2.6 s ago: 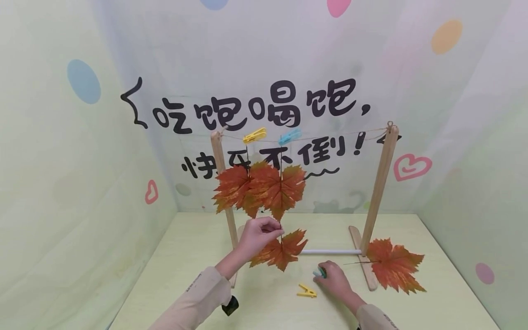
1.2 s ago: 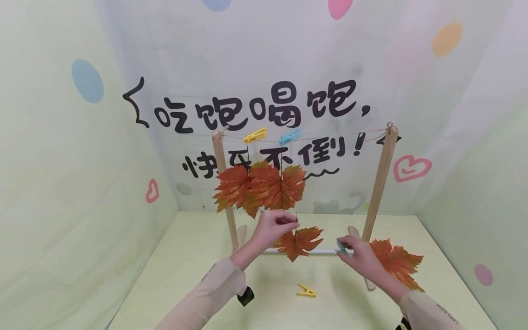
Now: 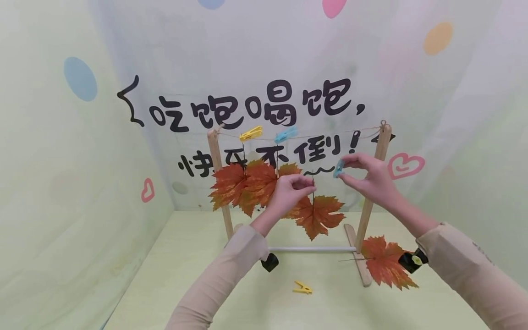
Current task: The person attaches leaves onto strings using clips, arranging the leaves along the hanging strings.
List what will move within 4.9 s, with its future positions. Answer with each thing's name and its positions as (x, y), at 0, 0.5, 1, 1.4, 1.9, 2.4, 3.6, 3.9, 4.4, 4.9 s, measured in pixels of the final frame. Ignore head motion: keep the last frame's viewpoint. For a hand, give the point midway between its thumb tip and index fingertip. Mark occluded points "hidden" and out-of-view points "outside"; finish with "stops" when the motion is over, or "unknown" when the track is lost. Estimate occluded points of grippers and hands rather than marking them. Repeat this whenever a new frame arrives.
orange maple leaf: (314, 214) (314, 202) (314, 190) (313, 188) (312, 185) stops
blue clothespin: (339, 169) (336, 152) (330, 143) (323, 133) (324, 127) (319, 129) (318, 130) stops
left hand: (305, 186) (305, 170) (303, 155) stops
right hand: (330, 169) (330, 152) (323, 140) (318, 130) (320, 122) (316, 123) stops

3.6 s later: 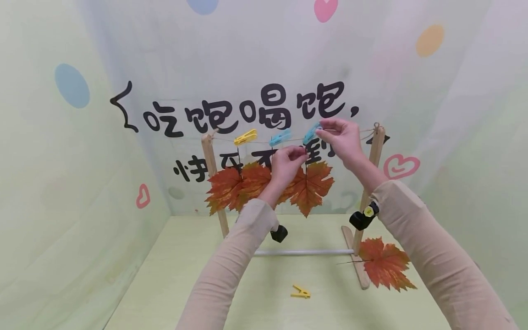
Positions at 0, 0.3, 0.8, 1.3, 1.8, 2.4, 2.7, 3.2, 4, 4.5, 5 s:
left hand: (298, 153) (298, 153) (298, 154) (296, 156) (295, 162) (307, 182) (311, 192) (312, 211) (318, 229) (322, 238) (326, 249)
right hand: (308, 128) (308, 127) (307, 128) (310, 129) (323, 132) (346, 169) (354, 190) (360, 218) (361, 241) (362, 248) (363, 252)

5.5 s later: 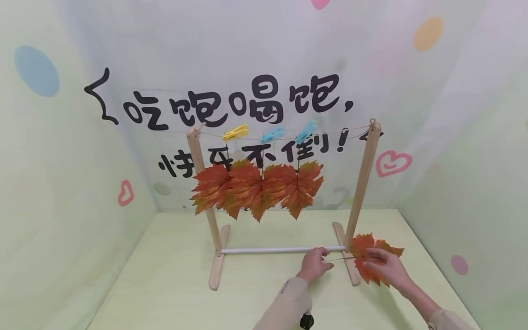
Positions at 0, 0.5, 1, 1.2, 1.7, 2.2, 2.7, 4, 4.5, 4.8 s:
orange maple leaf: (374, 258) (373, 256) (373, 256) (372, 255) (371, 256) (356, 263) (347, 266) (269, 246) (261, 250) (261, 251)
left hand: (321, 258) (321, 261) (321, 263) (322, 262) (325, 250) (317, 233) (318, 226) (259, 216) (253, 220) (252, 221)
right hand: (354, 255) (355, 260) (358, 263) (358, 263) (358, 259) (361, 256) (359, 248) (305, 248) (283, 271) (278, 281)

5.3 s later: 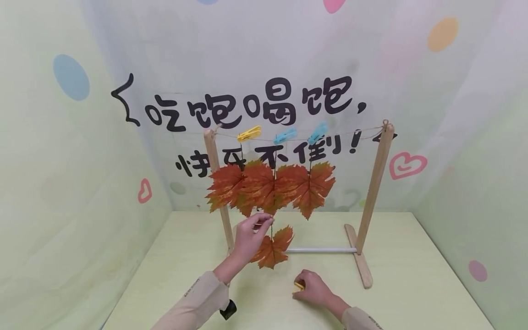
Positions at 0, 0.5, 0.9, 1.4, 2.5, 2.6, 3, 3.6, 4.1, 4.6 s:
orange maple leaf: (273, 247) (278, 251) (280, 251) (287, 248) (329, 231) (331, 228) (330, 217) (338, 199) (343, 193) (344, 189)
yellow clothespin: (299, 286) (303, 285) (320, 272) (342, 246) (372, 175) (374, 171) (377, 157) (375, 145) (371, 130) (366, 122)
left hand: (265, 219) (268, 220) (273, 218) (284, 213) (327, 183) (329, 180) (329, 169) (334, 153) (337, 144) (337, 142)
right hand: (285, 289) (289, 287) (304, 273) (325, 248) (359, 179) (360, 174) (364, 158) (363, 142) (363, 126) (361, 119)

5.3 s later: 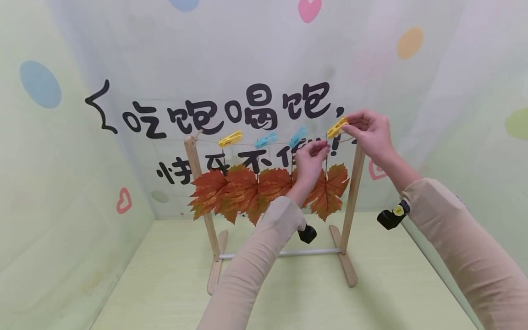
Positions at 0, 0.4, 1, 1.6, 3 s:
left hand: (319, 144) (318, 144) (319, 144) (318, 145) (288, 180)
right hand: (332, 123) (328, 125) (328, 124) (329, 123) (340, 157)

